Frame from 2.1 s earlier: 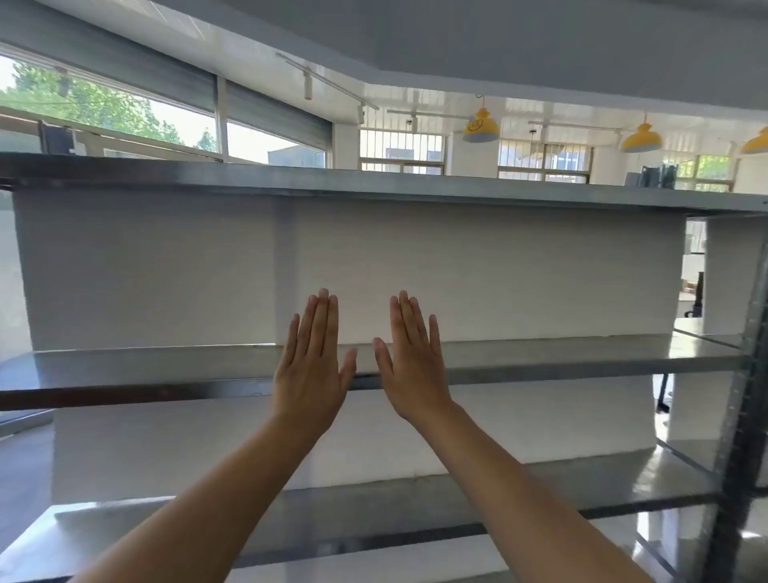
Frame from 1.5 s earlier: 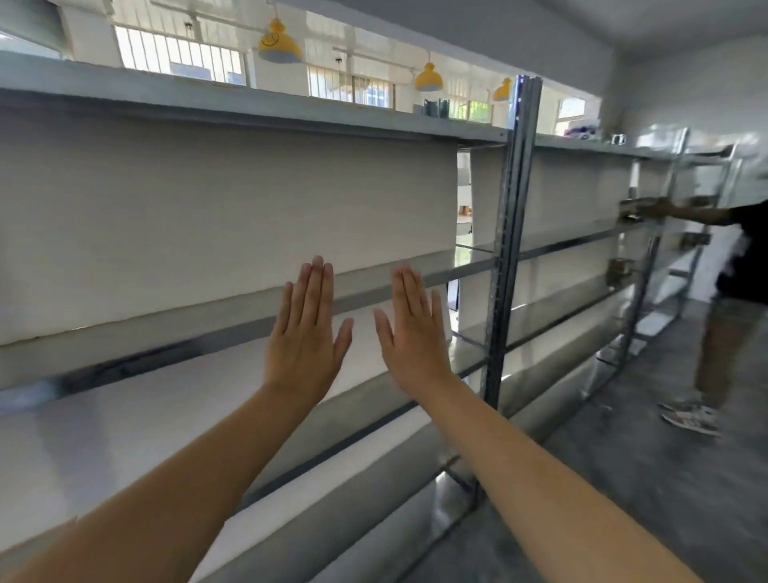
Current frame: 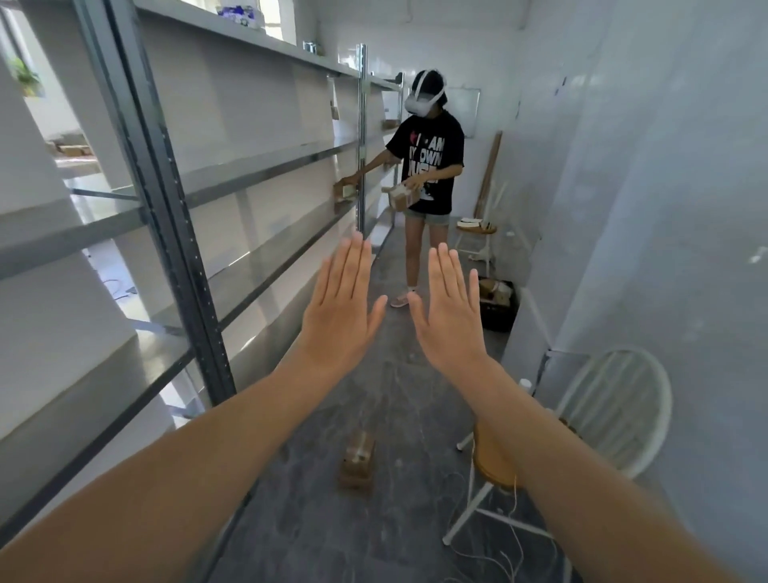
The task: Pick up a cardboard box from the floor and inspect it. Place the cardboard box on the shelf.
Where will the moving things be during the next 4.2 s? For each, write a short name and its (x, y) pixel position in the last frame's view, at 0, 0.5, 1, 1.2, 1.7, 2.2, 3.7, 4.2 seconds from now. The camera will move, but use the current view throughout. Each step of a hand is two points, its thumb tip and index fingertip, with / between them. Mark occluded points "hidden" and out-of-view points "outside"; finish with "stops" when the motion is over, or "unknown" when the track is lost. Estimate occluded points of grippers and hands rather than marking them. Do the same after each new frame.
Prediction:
left hand: (380, 294)/(359, 245) (362, 282)/(347, 246) (391, 261)/(378, 234) (401, 252)/(387, 228) (382, 257)/(369, 238) (352, 271)/(340, 256) (337, 437)/(336, 445) (342, 438)/(347, 452)
right hand: (415, 290)/(439, 248) (380, 273)/(401, 246) (410, 255)/(423, 231) (414, 250)/(425, 230) (392, 261)/(400, 244) (362, 276)/(371, 264) (370, 429)/(377, 426) (361, 432)/(372, 435)

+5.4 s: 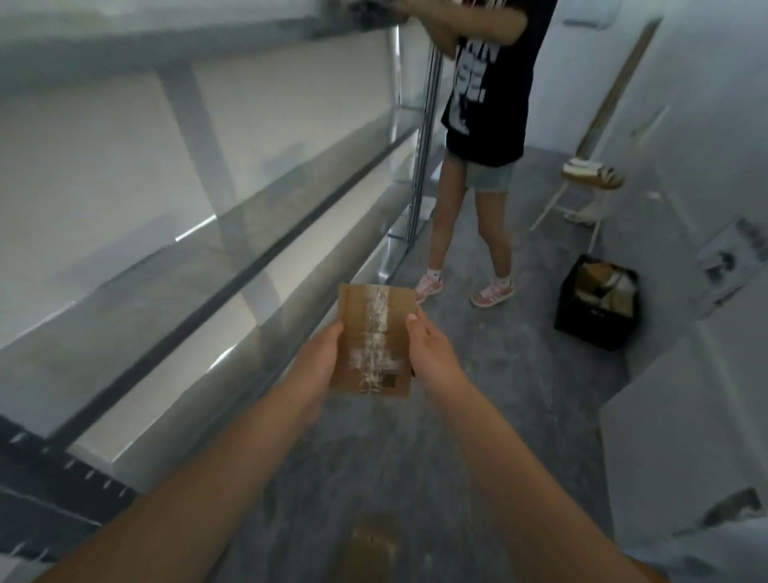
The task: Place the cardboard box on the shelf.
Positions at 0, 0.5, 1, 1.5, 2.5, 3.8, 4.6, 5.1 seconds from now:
small cardboard box with green note: (374, 339) (263, 170) hidden hidden hidden hidden hidden hidden
left hand: (342, 324)/(368, 339) (146, 146)/(244, 175) unknown
right hand: (410, 314)/(407, 299) (413, 125)/(365, 45) unknown

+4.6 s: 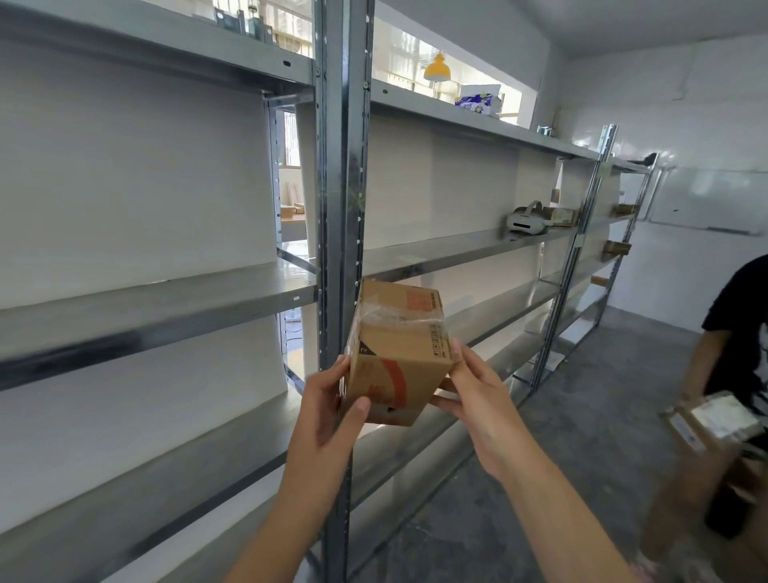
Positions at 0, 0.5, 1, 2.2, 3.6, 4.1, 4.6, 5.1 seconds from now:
small cardboard box with green note: (397, 351) (376, 353) (374, 373) (374, 358) (369, 355) (379, 356) (384, 352) (390, 377)
left hand: (366, 400)/(355, 366) (321, 379)/(334, 376) (327, 409)/(327, 365) (328, 400)/(323, 356) (321, 381)/(311, 349) (323, 383)/(339, 356) (320, 383)/(335, 355) (330, 401)/(342, 372)
right hand: (448, 343)/(426, 346) (425, 361)/(408, 352) (422, 358)/(401, 361) (423, 371)/(406, 357) (408, 368)/(402, 358) (411, 373)/(410, 356) (447, 351)/(415, 343) (442, 353)/(426, 330)

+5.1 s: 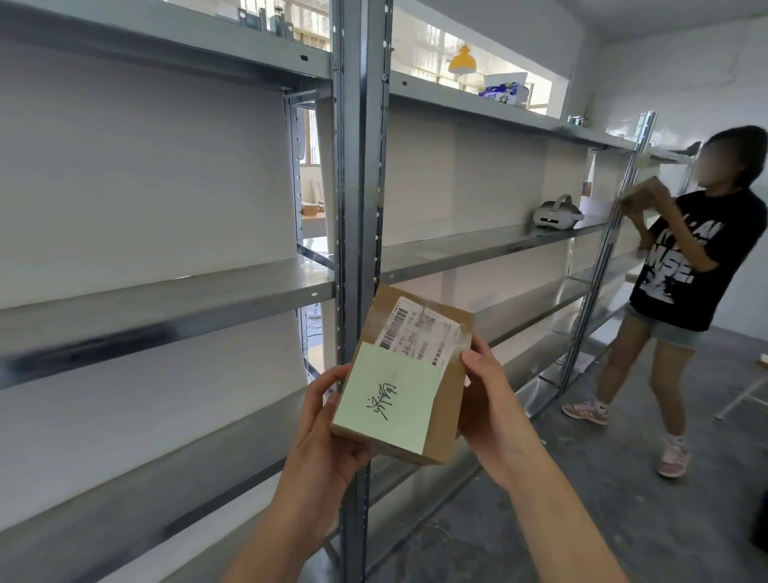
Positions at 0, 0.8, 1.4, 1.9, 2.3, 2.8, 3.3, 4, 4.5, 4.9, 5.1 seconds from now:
small cardboard box with green note: (403, 375) (395, 360) (398, 333) (309, 370) (39, 522) hidden hidden hidden hidden hidden hidden
left hand: (343, 398)/(355, 369) (336, 400)/(321, 374) (315, 353)/(326, 330) (207, 412)/(216, 363) outside unknown
right hand: (457, 352)/(441, 327) (454, 364)/(442, 351) (465, 351)/(449, 333) (386, 371)/(372, 348) (192, 461)/(169, 430) unknown

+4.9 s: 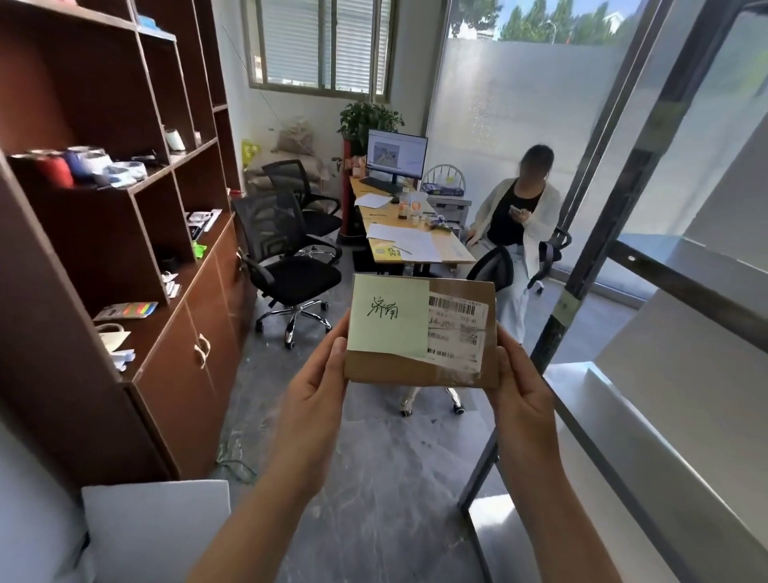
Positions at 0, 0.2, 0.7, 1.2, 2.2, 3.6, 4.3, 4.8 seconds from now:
small cardboard box with green note: (421, 331) (391, 286) (430, 269) (494, 250) (551, 284) (537, 327) (574, 346) (605, 368)
left hand: (345, 343)/(359, 309) (324, 289)/(339, 266) (380, 266)/(392, 251) (448, 245)/(458, 237) (517, 273)/(530, 267) (514, 313)/(528, 312) (546, 331)/(560, 332) (583, 346)/(597, 347)
right hand: (499, 352)/(488, 319) (459, 312)/(451, 285) (482, 294)/(481, 275) (539, 274)/(538, 256) (591, 317)/(587, 303) (560, 361)/(566, 346) (605, 385)/(610, 367) (632, 416)/(642, 403)

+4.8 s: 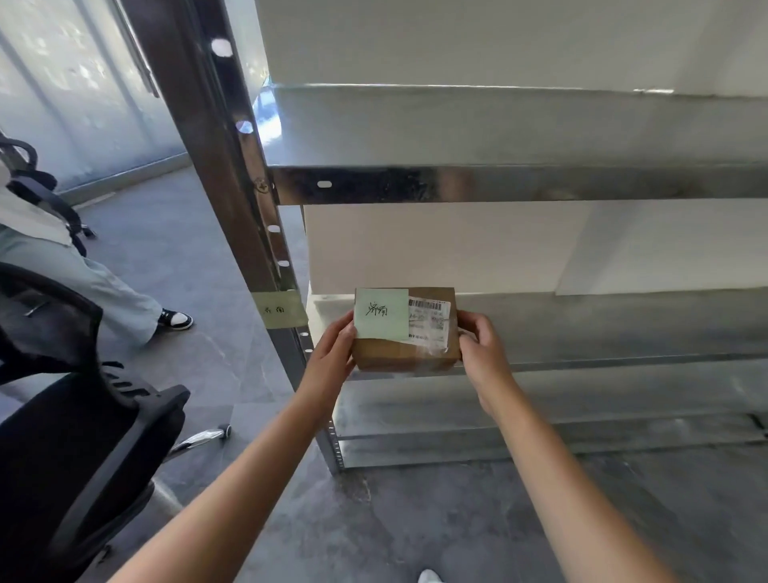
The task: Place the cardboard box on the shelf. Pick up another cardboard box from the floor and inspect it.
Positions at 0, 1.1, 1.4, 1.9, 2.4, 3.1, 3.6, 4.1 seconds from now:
left hand: (353, 326)/(363, 310) (357, 314)/(364, 302) (355, 320)/(364, 306) (349, 328)/(356, 297) (513, 322)/(513, 297) outside outside outside
right hand: (461, 337)/(450, 316) (445, 317)/(437, 306) (442, 323)/(432, 312) (454, 311)/(446, 313) (552, 324)/(548, 313) outside outside outside

